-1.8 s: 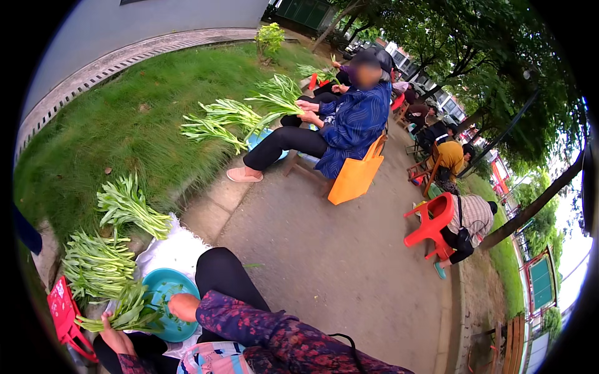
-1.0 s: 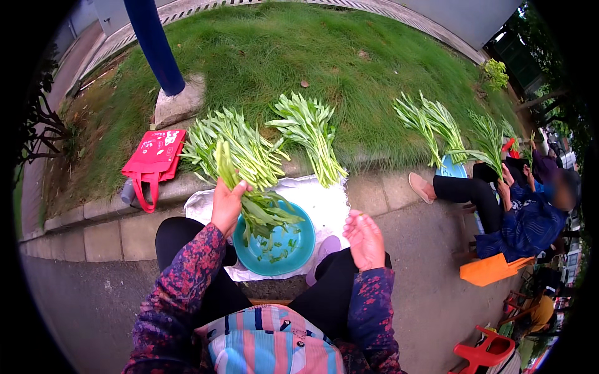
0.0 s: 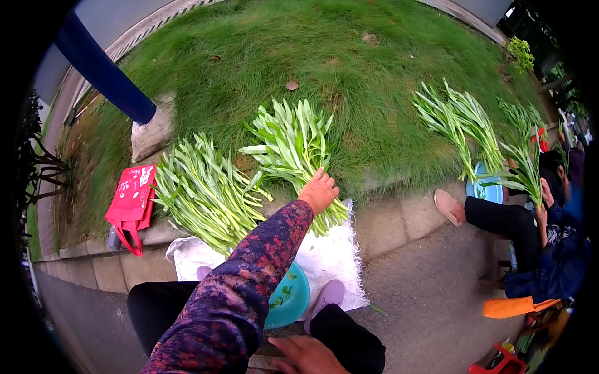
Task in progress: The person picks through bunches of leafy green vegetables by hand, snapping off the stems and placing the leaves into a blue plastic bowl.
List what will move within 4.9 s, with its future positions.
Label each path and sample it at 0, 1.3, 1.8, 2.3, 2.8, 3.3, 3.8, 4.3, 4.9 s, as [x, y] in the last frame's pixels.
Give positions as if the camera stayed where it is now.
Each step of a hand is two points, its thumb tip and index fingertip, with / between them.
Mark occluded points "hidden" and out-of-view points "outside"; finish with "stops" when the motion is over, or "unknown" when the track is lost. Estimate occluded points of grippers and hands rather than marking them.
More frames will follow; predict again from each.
bunch of leafy green stalks: hidden hidden hidden hidden hidden [191, 220] [176, 212] [148, 192] [174, 201]
left hand: [326, 196]/[332, 191] [147, 300]/[129, 285] [201, 266]/[196, 248] [215, 240]/[205, 245] [217, 234]/[210, 233] [204, 237]/[209, 234] [194, 230]/[196, 228] [157, 206]/[161, 206] [186, 220]/[189, 220]
right hand: [280, 361]/[280, 343] [252, 279]/[261, 280] [252, 308]/[260, 298] [249, 319]/[254, 306] [244, 325]/[248, 310] [242, 326]/[246, 311] [238, 331]/[242, 316] stops

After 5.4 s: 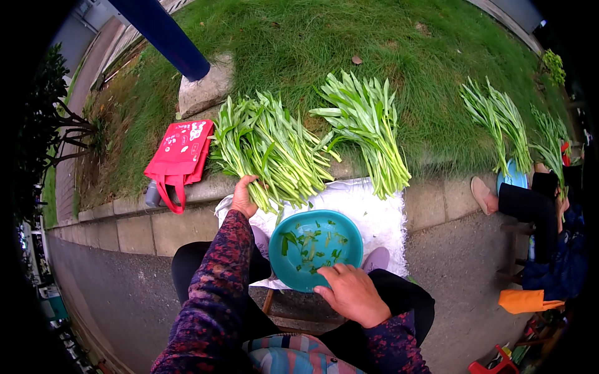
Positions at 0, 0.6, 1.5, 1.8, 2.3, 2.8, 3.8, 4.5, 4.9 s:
bunch of leafy green stalks: [241, 159] [221, 155] [327, 289] [300, 284] [330, 274] [311, 274] [314, 285] [284, 274] [259, 257]
small bunch of leafy green stalks: hidden hidden hidden hidden hidden hidden hidden [351, 289] [377, 284]
left hand: [252, 176]/[257, 177] [231, 165]/[237, 162] [297, 315]/[312, 278] [257, 237]/[278, 266] [338, 286]/[322, 245] [307, 251]/[322, 246] [324, 283]/[330, 271] [284, 254]/[287, 247] [255, 237]/[260, 224]
right hand: [320, 289]/[324, 274] [320, 286]/[323, 271] [290, 306]/[282, 271] [286, 294]/[292, 267] [314, 267]/[328, 256] [299, 287]/[319, 249] [349, 252]/[339, 249] [391, 242]/[373, 242] [432, 240]/[416, 236]

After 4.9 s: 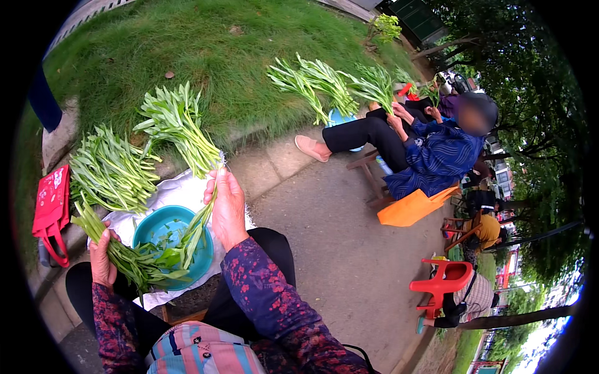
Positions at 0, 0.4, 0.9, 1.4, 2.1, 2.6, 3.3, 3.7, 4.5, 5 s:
bunch of leafy green stalks: [117, 251] [141, 258] [154, 253] [140, 254] [109, 251] [138, 257] [148, 260] [134, 259] [149, 262] [150, 259]
small bunch of leafy green stalks: [198, 226] [184, 239] [169, 248] [166, 239] [214, 208] [182, 246] [173, 255] [180, 251] stops
left hand: [107, 230]/[109, 222] [140, 242]/[140, 229] [159, 247]/[162, 237] [137, 237]/[142, 228] [84, 231]/[89, 217] [133, 236]/[132, 222] [156, 249]/[153, 228] [139, 243]/[139, 229] [165, 259]/[163, 253] [165, 254]/[163, 245]
right hand: [222, 171]/[210, 176] [161, 205]/[161, 204] [146, 231]/[147, 225] [164, 206]/[162, 215] [243, 160]/[242, 164] [154, 224]/[156, 222] [149, 239]/[153, 236] [162, 221]/[162, 221] [164, 215]/[161, 213] [164, 212]/[164, 213]

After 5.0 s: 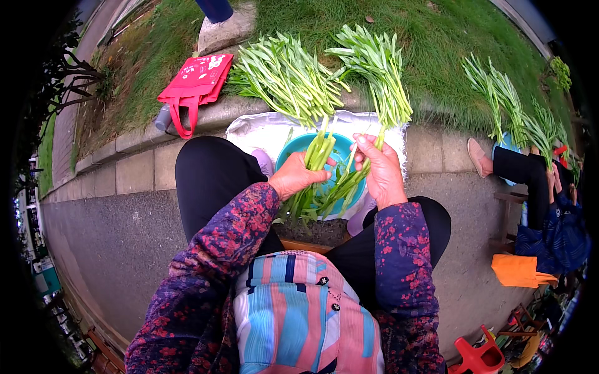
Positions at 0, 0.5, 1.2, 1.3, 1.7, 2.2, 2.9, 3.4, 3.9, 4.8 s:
bunch of leafy green stalks: [310, 172] [309, 173] [301, 168] [302, 168] [308, 169] [310, 171] [297, 163] [310, 171] [305, 169] [290, 161]
small bunch of leafy green stalks: [354, 180] [355, 177] [362, 175] [362, 175] [354, 182] [353, 181] [364, 179] [351, 184] [348, 182] [392, 171]
left hand: [331, 176]/[332, 166] [331, 177]/[326, 172] [319, 163]/[322, 152] [320, 164]/[322, 150] [330, 169]/[326, 165] [331, 175]/[330, 170] [320, 160]/[318, 156] [332, 171]/[329, 167] [323, 165]/[323, 162] [288, 151]/[309, 135]
right hand: [360, 137]/[356, 137] [367, 135]/[363, 135] [380, 135]/[375, 132] [378, 136]/[372, 133] [354, 143]/[348, 142] [351, 142]/[347, 143] [363, 140]/[359, 139] [343, 149]/[340, 150] [345, 143]/[347, 147] [418, 129]/[414, 129]

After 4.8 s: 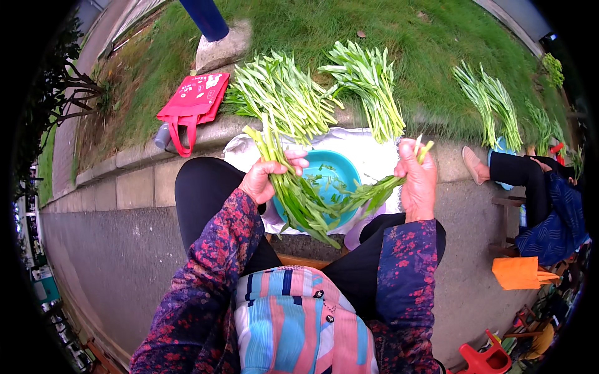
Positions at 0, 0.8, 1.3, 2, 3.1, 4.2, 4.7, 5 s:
bunch of leafy green stalks: [285, 180] [313, 187] [309, 191] [308, 192] [313, 191] [259, 159] [286, 167] [314, 199]
small bunch of leafy green stalks: [383, 186] [340, 196] [335, 200] [336, 200] [339, 199] [385, 178] [378, 180] [358, 189]
left hand: [282, 171]/[302, 154] [329, 187]/[334, 169] [330, 194]/[336, 173] [327, 191]/[335, 182] [331, 188]/[335, 175] [270, 139]/[271, 140] [307, 163]/[306, 161] [339, 200]/[337, 178]
right hand: [407, 144]/[403, 144] [316, 173]/[322, 167] [317, 179]/[319, 170] [323, 175]/[326, 173] [321, 171]/[324, 166] [441, 156]/[435, 155] [420, 153]/[412, 152] [380, 158]/[372, 158]

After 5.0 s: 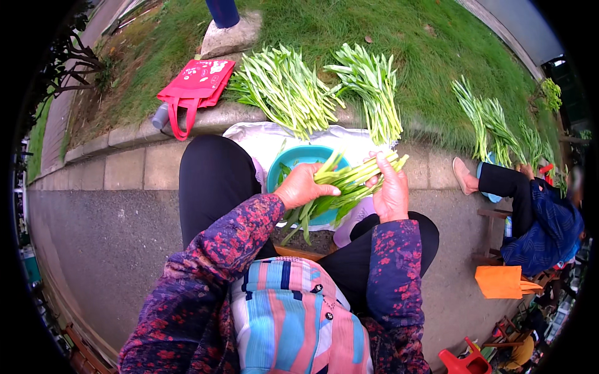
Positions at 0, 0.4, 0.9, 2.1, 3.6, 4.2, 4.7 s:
bunch of leafy green stalks: [314, 190] [314, 189] [316, 192] [313, 190] [286, 168] [285, 162] [311, 183]
small bunch of leafy green stalks: [358, 182] [352, 180] [351, 188] [348, 194] [376, 187] [382, 183] [347, 193]
left hand: [339, 192]/[337, 171] [337, 192]/[337, 183] [338, 191]/[338, 182] [329, 173]/[335, 176] [291, 136]/[299, 138] [293, 139]/[298, 135] [329, 174]/[331, 167]
right hand: [382, 155]/[374, 154] [361, 161]/[356, 155] [372, 152]/[365, 153] [343, 160]/[343, 158] [415, 154]/[407, 151] [422, 153]/[415, 151] [339, 164]/[340, 157]

